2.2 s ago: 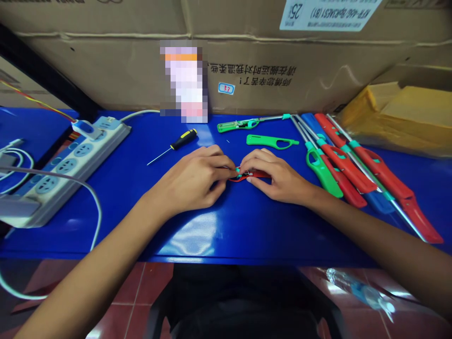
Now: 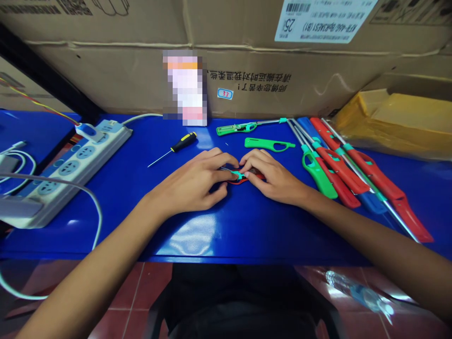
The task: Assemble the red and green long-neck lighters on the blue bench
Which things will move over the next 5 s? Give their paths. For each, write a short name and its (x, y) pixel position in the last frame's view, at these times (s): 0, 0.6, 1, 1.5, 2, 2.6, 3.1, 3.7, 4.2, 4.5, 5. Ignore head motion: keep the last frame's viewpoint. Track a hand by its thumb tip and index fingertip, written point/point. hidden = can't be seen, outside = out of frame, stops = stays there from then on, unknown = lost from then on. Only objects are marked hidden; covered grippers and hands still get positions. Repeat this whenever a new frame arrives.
left hand: (228, 183)/(243, 183) (220, 182)/(242, 182) (220, 180)/(241, 181) (214, 170)/(218, 170) (217, 170)/(221, 171) (221, 173)/(226, 172) (226, 173)/(228, 173) (224, 171)/(228, 171) (219, 171)/(227, 169) stops
right hand: (246, 174)/(244, 176) (240, 180)/(238, 174) (241, 181)/(238, 181) (240, 185)/(237, 181) (241, 183)/(235, 180) (241, 183)/(235, 179) (241, 182)/(235, 179) (241, 182)/(236, 180) (244, 175)/(236, 178) (244, 175)/(238, 167) (246, 176)/(246, 177)

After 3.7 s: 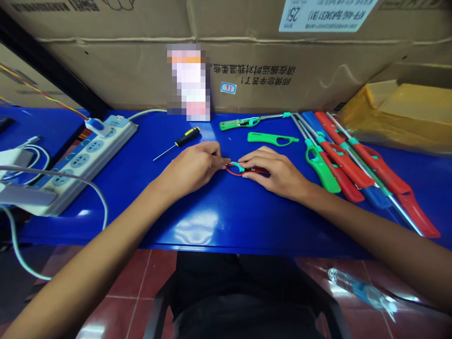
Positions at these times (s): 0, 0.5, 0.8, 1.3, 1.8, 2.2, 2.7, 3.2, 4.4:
right hand: (244, 175)/(238, 173) (247, 169)/(239, 171) (246, 169)/(241, 160) (249, 170)/(249, 171) (250, 167)/(245, 164) (253, 164)/(248, 170) (254, 167)/(247, 172) (257, 165)/(245, 159) (258, 161)/(245, 166)

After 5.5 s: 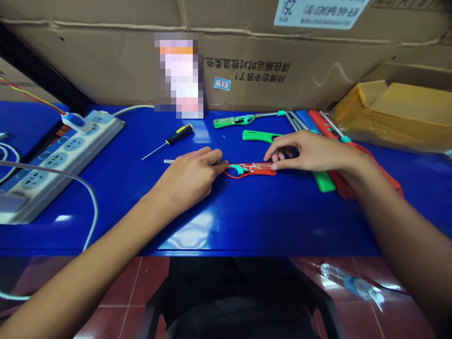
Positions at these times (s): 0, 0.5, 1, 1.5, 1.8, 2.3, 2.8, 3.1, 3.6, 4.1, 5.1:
right hand: (267, 167)/(265, 164) (264, 161)/(260, 165) (263, 162)/(256, 165) (261, 168)/(254, 169) (260, 166)/(252, 168) (264, 168)/(251, 169) (251, 168)/(252, 171) (257, 169)/(249, 173) (264, 169)/(249, 168) (263, 166)/(249, 172) (268, 168)/(239, 169)

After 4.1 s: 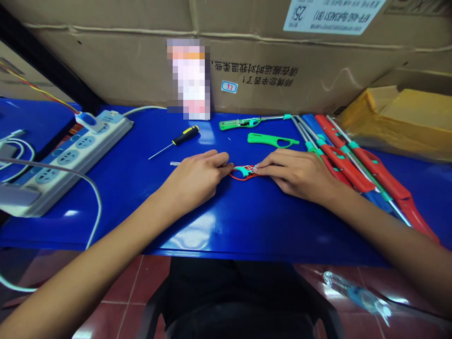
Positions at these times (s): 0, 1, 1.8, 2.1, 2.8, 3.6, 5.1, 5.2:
left hand: (221, 169)/(233, 167) (220, 169)/(232, 167) (226, 168)/(227, 173) (226, 169)/(225, 174) (227, 169)/(228, 173) stops
right hand: (268, 169)/(254, 174) (272, 171)/(244, 171) (271, 178)/(245, 175) (272, 182)/(246, 173) (263, 162)/(258, 156) (271, 164)/(265, 165) (272, 170)/(244, 165) (272, 171)/(243, 168)

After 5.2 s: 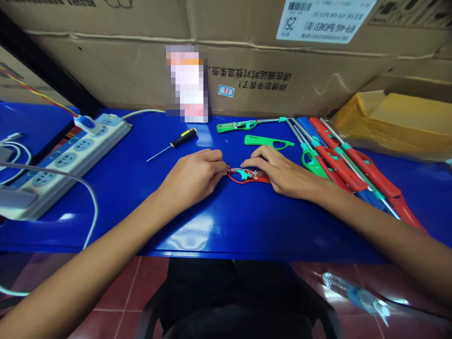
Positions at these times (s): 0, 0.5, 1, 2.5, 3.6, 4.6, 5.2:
left hand: (225, 171)/(227, 175) (227, 170)/(235, 171) (227, 170)/(240, 172) (227, 171)/(238, 172) (227, 170)/(234, 173) stops
right hand: (269, 172)/(240, 169) (275, 180)/(245, 176) (274, 180)/(240, 174) (271, 177)/(247, 176) (267, 173)/(251, 179) (276, 180)/(252, 180) (273, 178)/(252, 180)

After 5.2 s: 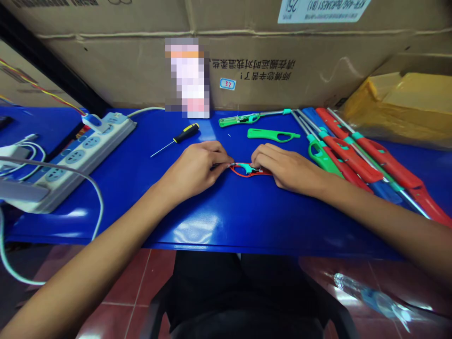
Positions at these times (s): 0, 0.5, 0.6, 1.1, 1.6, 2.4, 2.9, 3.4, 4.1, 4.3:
red long-neck lighter with open casing: (243, 169) (242, 168) (242, 169) (242, 169) (242, 168) (240, 168) (238, 167) (235, 167) stops
left hand: (231, 163)/(237, 167) (221, 166)/(235, 158) (213, 161)/(229, 154) (189, 147)/(202, 146) (197, 169)/(201, 163) (213, 148)/(216, 150) (203, 140)/(211, 144) (232, 115)/(238, 120) (216, 121)/(222, 122) (213, 122)/(220, 124)
right hand: (278, 171)/(255, 173) (279, 170)/(255, 172) (278, 169)/(256, 172) (276, 167)/(256, 171) (274, 167)/(255, 172) (273, 166)/(253, 172) (269, 164)/(251, 171) (269, 166)/(248, 170) stops

